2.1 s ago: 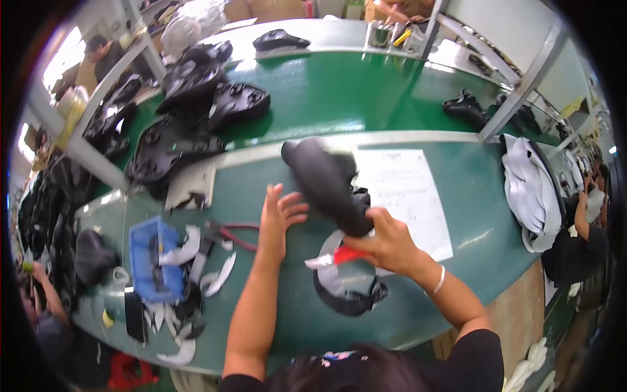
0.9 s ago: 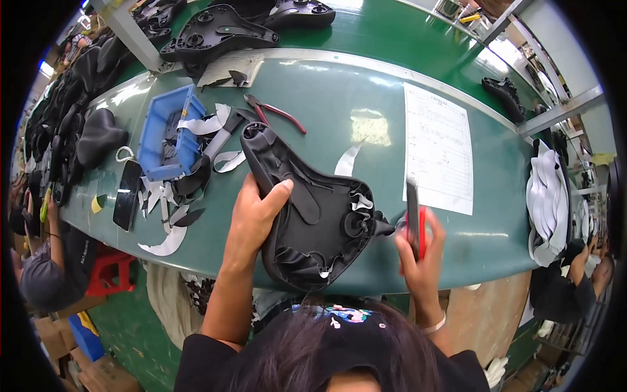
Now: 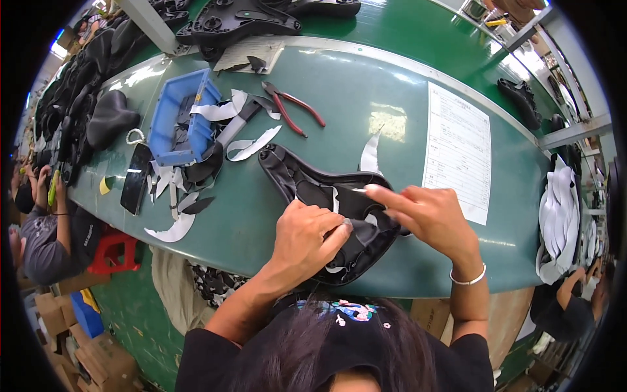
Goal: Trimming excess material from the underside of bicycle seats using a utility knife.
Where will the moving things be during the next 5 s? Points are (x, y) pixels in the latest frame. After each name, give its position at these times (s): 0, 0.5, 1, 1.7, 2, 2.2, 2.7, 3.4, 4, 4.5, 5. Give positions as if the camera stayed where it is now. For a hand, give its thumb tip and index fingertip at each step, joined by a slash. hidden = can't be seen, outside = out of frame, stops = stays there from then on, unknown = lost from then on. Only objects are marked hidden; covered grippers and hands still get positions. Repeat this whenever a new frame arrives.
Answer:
red utility knife: (377, 194) (411, 231) (402, 238) (398, 193) (402, 208) (415, 212) (397, 216) (418, 215) (399, 189) (390, 224) (431, 246)
black bicycle seat: (338, 218) (350, 229) (356, 219) (339, 209) (339, 213) (337, 214) (337, 199) (358, 225) (329, 234) (326, 238) (326, 238)
long black and white trim strip: (336, 201) (361, 198) (330, 109) (372, 165) (371, 178) (368, 174) (324, 111) (258, 144) (335, 218) (223, 117) (314, 156)
left hand: (346, 227)/(339, 230) (350, 206)/(343, 215) (315, 99)/(325, 136) (386, 163)/(365, 159) (395, 173)/(367, 166) (394, 180)/(365, 173) (327, 91)/(348, 123) (255, 131)/(277, 119) (337, 221)/(343, 215) (186, 68)/(206, 109) (305, 161)/(297, 148)
right hand: (397, 216)/(372, 189) (424, 256)/(413, 230) (406, 273)/(409, 238) (408, 233)/(404, 196) (406, 233)/(409, 197) (412, 230)/(417, 195) (407, 236)/(405, 202) (437, 240)/(425, 207) (417, 207)/(397, 174) (414, 252)/(398, 217) (416, 257)/(430, 230)

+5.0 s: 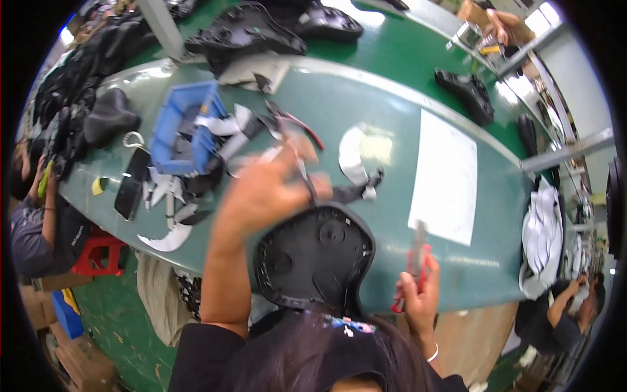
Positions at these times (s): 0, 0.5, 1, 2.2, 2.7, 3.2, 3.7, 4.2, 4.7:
red utility knife: (416, 267) (422, 246) (413, 253) (244, 240) (234, 235) (239, 236) (238, 241) (229, 254) (201, 242)
red-handled pliers: (292, 124) (292, 124) (292, 124) (282, 126) (299, 205) (285, 218) (280, 229) (274, 239) (236, 193)
black bicycle seat: (245, 34) (245, 34) (247, 9) (202, 28) stops
long black and white trim strip: (304, 176) (302, 112) (282, 134) hidden hidden hidden hidden hidden hidden
left hand: (299, 184)/(290, 170) (287, 64)/(291, 68) (214, 13)/(203, 23) (254, 232)/(245, 235) (244, 243)/(256, 225) (252, 252)/(255, 235) (252, 253)/(250, 247) (241, 263)/(242, 260) (207, 239)/(218, 248)
right hand: (402, 277)/(415, 251) (419, 247)/(427, 236) (404, 256)/(415, 247) (289, 147)/(301, 134) (308, 236)/(306, 232) (295, 248)/(295, 225) (290, 256)/(292, 237) (280, 274)/(297, 274) (243, 225)/(254, 220)

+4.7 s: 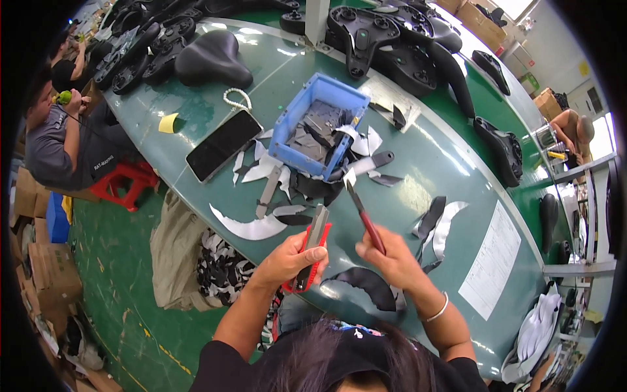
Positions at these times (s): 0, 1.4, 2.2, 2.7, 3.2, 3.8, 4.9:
red utility knife: (312, 248) (488, 251) (446, 259) (438, 271) (436, 272) (441, 263) (458, 268)
red-handled pliers: (364, 218) (418, 175) stops
black bicycle seat: (501, 149) (487, 140) (391, 261) (384, 261) (381, 261) (398, 256) (405, 280)
long black and white trim strip: hidden hidden hidden hidden (416, 264) (469, 217) (362, 225)
left hand: (326, 250)/(323, 258) (475, 131)/(465, 129) (429, 264)/(415, 246) (424, 262)/(410, 269) (418, 266)/(402, 276) (463, 202)/(450, 222) (322, 158)/(333, 229)
right hand: (359, 249)/(369, 247) (489, 252)/(480, 251) (438, 276)/(458, 251) (439, 296)/(445, 269) (444, 299)/(444, 274) (435, 295)/(447, 266) (464, 291)/(463, 267)

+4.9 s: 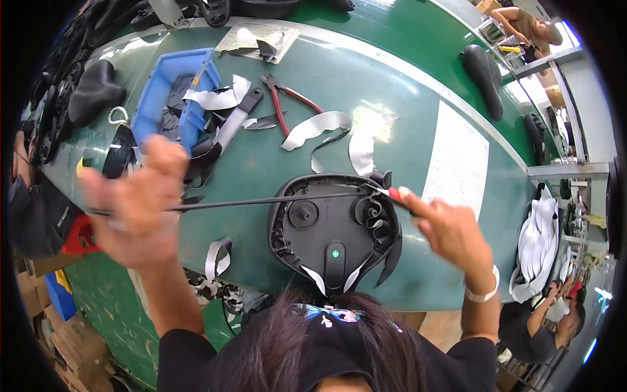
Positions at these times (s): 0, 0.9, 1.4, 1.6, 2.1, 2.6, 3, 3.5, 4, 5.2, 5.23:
red utility knife: (397, 197) (379, 287) (469, 238) (412, 228) (487, 105) (460, 108) (455, 183) (398, 201) (385, 265) (385, 241) (384, 241)
black bicycle seat: (333, 230) (333, 230) (338, 63) outside outside outside outside hidden hidden hidden hidden
black bicycle seat: (482, 76) (482, 76) (482, 76) (482, 76) (482, 76) (449, 66) (384, 157) (326, 201) (305, 225) (318, 245) (318, 245)
long black and white trim strip: (176, 209) (147, 147) (284, 85) (382, 197) hidden hidden hidden hidden hidden hidden hidden
curved white trim scrap: hidden hidden hidden hidden hidden hidden hidden hidden hidden (282, 208) (264, 209)
left hand: (94, 174)/(137, 232) (109, 116)/(142, 119) (316, 89)/(308, 82) (365, 206)/(379, 189) (185, 305)/(181, 285) (353, 158)/(355, 113) (358, 149)/(345, 121) (333, 140)/(327, 132) (273, 174)/(269, 164) (241, 163)/(243, 200) (218, 158)/(222, 200)
right hand: (417, 225)/(402, 195) (379, 303)/(392, 275) (453, 236)/(454, 225) (411, 233)/(413, 216) (480, 99)/(486, 94) (452, 109)/(445, 97) (435, 210)/(447, 176) (407, 220)/(391, 198) (378, 276)/(395, 243) (390, 265)/(383, 237) (389, 269)/(383, 241)

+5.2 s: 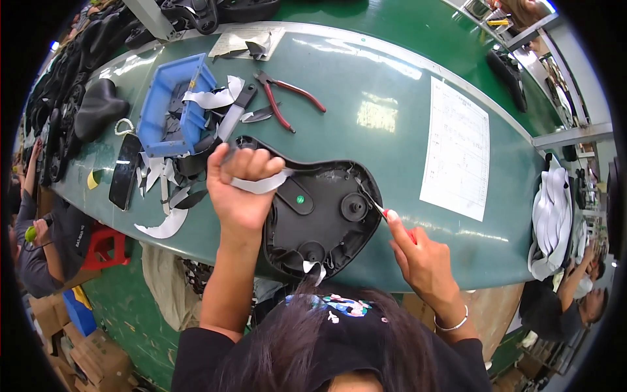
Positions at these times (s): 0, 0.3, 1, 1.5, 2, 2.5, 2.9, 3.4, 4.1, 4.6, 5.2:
red utility knife: (389, 217) (394, 204) (393, 238) (381, 184) (414, 190) (395, 223) (393, 191) (403, 217) (456, 220) (467, 70) (449, 72)
black bicycle seat: (315, 213) (315, 213) (322, 229) (320, 225) (317, 216) (319, 204) (338, 224) (338, 224) (351, 27) outside outside
black bicycle seat: (506, 75) (506, 75) (506, 75) (506, 75) (506, 75) (506, 75) (506, 75) (506, 75) (506, 75) (506, 75) (456, 14)
curved white trim scrap: (263, 183) (248, 109) (341, 149) (341, 149) (341, 149) (341, 149) (341, 149) (341, 149) (341, 149) hidden hidden
thin black trim strip: hidden hidden hidden hidden (362, 188) (329, 153) (261, 192) (365, 155) (315, 92) hidden hidden
left hand: (220, 143)/(227, 182) (266, 98)/(271, 101) (325, 183)/(311, 185) (314, 180)/(300, 182) (368, 192)/(358, 188) (312, 128)/(312, 129) (169, 149)/(203, 178) (379, 90)/(367, 122) (337, 109)/(322, 89) (375, 121)/(367, 123) (356, 99)/(355, 97)
right hand: (398, 246)/(387, 216) (411, 233)/(396, 200) (396, 271)/(395, 239) (378, 203)/(387, 171) (406, 207)/(419, 175) (406, 249)/(401, 216) (413, 220)/(394, 189) (415, 251)/(411, 218) (454, 221)/(460, 209) (457, 68)/(459, 65) (437, 75)/(438, 73)

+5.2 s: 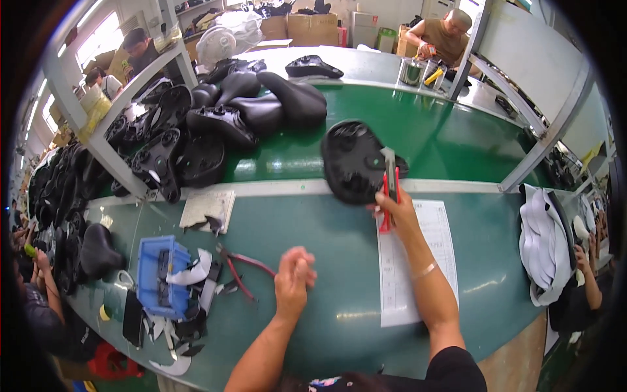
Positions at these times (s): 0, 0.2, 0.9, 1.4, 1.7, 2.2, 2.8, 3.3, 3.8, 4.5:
red utility knife: (390, 186) (389, 285) (372, 334) (353, 328) (387, 300) (345, 333) (340, 336) (345, 312) (357, 336) (353, 347)
black bicycle seat: (357, 162) (320, 301) (286, 342) (288, 354) (290, 356) (292, 360) (280, 341) (286, 376) stops
long black and white trim strip: hidden hidden hidden hidden (348, 332) (305, 331) (281, 288) (218, 362) (300, 338) (247, 336)
left hand: (302, 260)/(305, 252) (279, 261)/(301, 257) (281, 311)/(280, 298) (262, 337)/(259, 318) (258, 340)/(230, 323) (321, 336)/(304, 345) (270, 281)/(261, 293) (169, 358)/(212, 387) (305, 335)/(294, 321) (182, 266)/(202, 296)
right hand: (378, 196)/(381, 190) (381, 302)/(380, 291) (377, 347)/(358, 332) (345, 340)/(356, 314) (371, 321)/(380, 294) (362, 354)/(347, 333) (349, 353)/(342, 331) (369, 316)/(342, 307) (377, 347)/(360, 326) (372, 368)/(357, 346)

